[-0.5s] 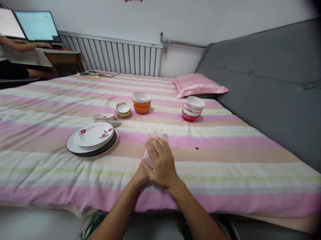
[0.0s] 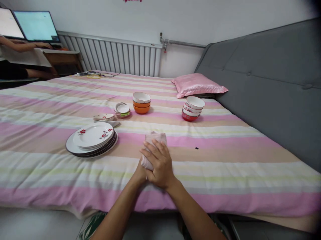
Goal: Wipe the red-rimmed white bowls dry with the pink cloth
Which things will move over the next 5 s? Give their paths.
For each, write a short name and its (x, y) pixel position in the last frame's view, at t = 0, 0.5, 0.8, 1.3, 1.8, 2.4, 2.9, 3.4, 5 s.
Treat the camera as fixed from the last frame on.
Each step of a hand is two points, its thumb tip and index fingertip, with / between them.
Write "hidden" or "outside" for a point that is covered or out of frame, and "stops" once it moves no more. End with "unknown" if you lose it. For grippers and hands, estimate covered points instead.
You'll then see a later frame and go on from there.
red-rimmed white bowl: hidden hidden (154, 155) (159, 155) (161, 157) (162, 156) (151, 152) (147, 146) (158, 147)
pink cloth: (153, 148) (154, 155) (158, 157) (168, 157) (175, 157) (177, 157) (168, 157) (148, 164) (145, 146)
left hand: (167, 155)/(163, 139) (160, 162)/(162, 159) (163, 171)/(163, 169) (168, 174)/(164, 179) (169, 176)/(167, 181) (167, 178)/(167, 175) (155, 164)/(155, 147) (135, 146)/(150, 142) (131, 151)/(143, 149)
right hand: (145, 167)/(139, 150) (150, 153)/(145, 141) (155, 148)/(150, 138) (163, 142)/(158, 138) (168, 139)/(161, 136) (170, 139)/(162, 137) (171, 139)/(164, 134) (150, 152)/(160, 138) (135, 170)/(128, 155)

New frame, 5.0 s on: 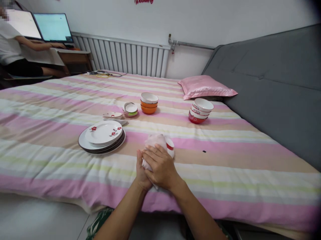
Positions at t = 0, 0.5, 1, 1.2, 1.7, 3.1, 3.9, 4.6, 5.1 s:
red-rimmed white bowl: (168, 147) (149, 147) (155, 147) (158, 148) (162, 153) (165, 150) (170, 154) (169, 154) (163, 150)
pink cloth: (154, 145) (164, 147) (160, 165) (164, 164) (173, 167) (182, 162) (188, 168) (186, 167) hidden
left hand: (141, 149)/(152, 148) (137, 147)/(156, 143) (145, 147)/(154, 143) (146, 147)/(155, 142) (150, 144)/(160, 141) (170, 161)/(167, 145) (175, 176)/(175, 159) (176, 178)/(175, 161) (170, 168)/(168, 152)
right hand: (144, 168)/(138, 153) (149, 164)/(148, 146) (169, 150)/(171, 139) (173, 149)/(174, 139) (179, 146)/(175, 140) (186, 141)/(173, 142) (186, 145)/(172, 146) (182, 145)/(170, 146) unknown

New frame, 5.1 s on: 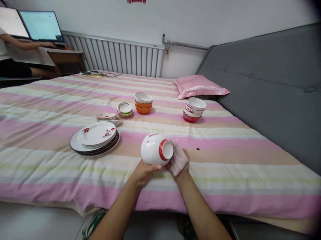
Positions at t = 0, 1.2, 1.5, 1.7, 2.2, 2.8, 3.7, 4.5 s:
red-rimmed white bowl: (156, 149) (157, 159) (156, 159) (161, 155) (161, 152) (158, 158) (159, 147) (164, 155)
pink cloth: hidden (176, 165) (176, 166) (180, 164) (178, 163) (176, 166) (175, 157) (178, 161)
left hand: (162, 167)/(161, 151) (156, 184)/(163, 162) (154, 182)/(161, 160) (160, 173)/(161, 159) (159, 162)/(160, 156) (158, 166)/(159, 160) (164, 160)/(147, 140) (162, 165)/(152, 140)

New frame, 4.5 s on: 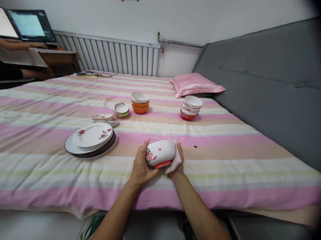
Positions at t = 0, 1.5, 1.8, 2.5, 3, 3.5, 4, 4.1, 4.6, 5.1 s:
red-rimmed white bowl: (161, 154) (156, 149) (157, 149) (157, 150) (161, 152) (163, 152) (161, 151) stops
pink cloth: (176, 160) (170, 156) (172, 156) (175, 155) (178, 154) (181, 147) (182, 147) (183, 147) (182, 150) (159, 154)
left hand: (159, 164)/(148, 140) (161, 161)/(167, 150) (163, 166)/(171, 153) (168, 172)/(176, 157) (154, 156)/(145, 145) (160, 161)/(149, 141) (156, 161)/(150, 140) stops

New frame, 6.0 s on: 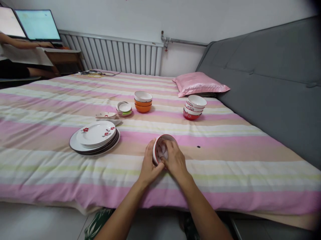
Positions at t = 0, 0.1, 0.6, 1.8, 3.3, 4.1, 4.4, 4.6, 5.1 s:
pink cloth: (162, 151) (163, 151) (162, 155) (166, 154) (165, 149) (163, 157) (166, 160) (168, 157) (164, 155)
left hand: (161, 161)/(157, 140) (161, 161)/(157, 140) (161, 161)/(156, 140) (168, 162)/(159, 141) (167, 161)/(158, 141) (168, 165)/(158, 142) (169, 166)/(159, 142) (168, 164)/(158, 141) (167, 163)/(158, 141)
right hand: (165, 156)/(161, 143) (166, 156)/(162, 142) (166, 157)/(161, 148) (170, 156)/(165, 148) (165, 146)/(168, 142) (163, 164)/(160, 158) (167, 166)/(163, 163) (174, 159)/(169, 156) (167, 153)/(161, 146)

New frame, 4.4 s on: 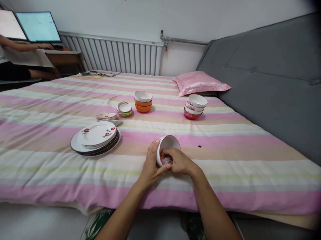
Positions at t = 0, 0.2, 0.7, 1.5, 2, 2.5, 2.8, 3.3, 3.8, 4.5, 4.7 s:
red-rimmed white bowl: (168, 149) (167, 151) (166, 150) (168, 150) (167, 151) (168, 151) (168, 151) (168, 151) (169, 156) (171, 159) (170, 162)
pink cloth: (167, 160) (169, 157) (165, 155) (169, 163) (178, 146) (188, 140) (192, 139) (195, 140) (189, 140) (175, 140) (174, 150)
left hand: (169, 166)/(160, 142) (169, 164)/(159, 141) (168, 163)/(158, 141) (168, 164)/(158, 141) (168, 163)/(157, 140) (168, 161)/(157, 140) (167, 161)/(157, 140) (167, 160)/(157, 140) (159, 165)/(160, 143) stops
right hand: (168, 166)/(164, 163) (175, 159)/(170, 155) (168, 152)/(162, 146) (166, 160)/(158, 158) (176, 151)/(176, 138) (189, 135)/(189, 135) (196, 134)/(196, 130) (203, 131)/(202, 132) (193, 133)/(193, 133) (182, 145)/(176, 141) (182, 157)/(174, 154)

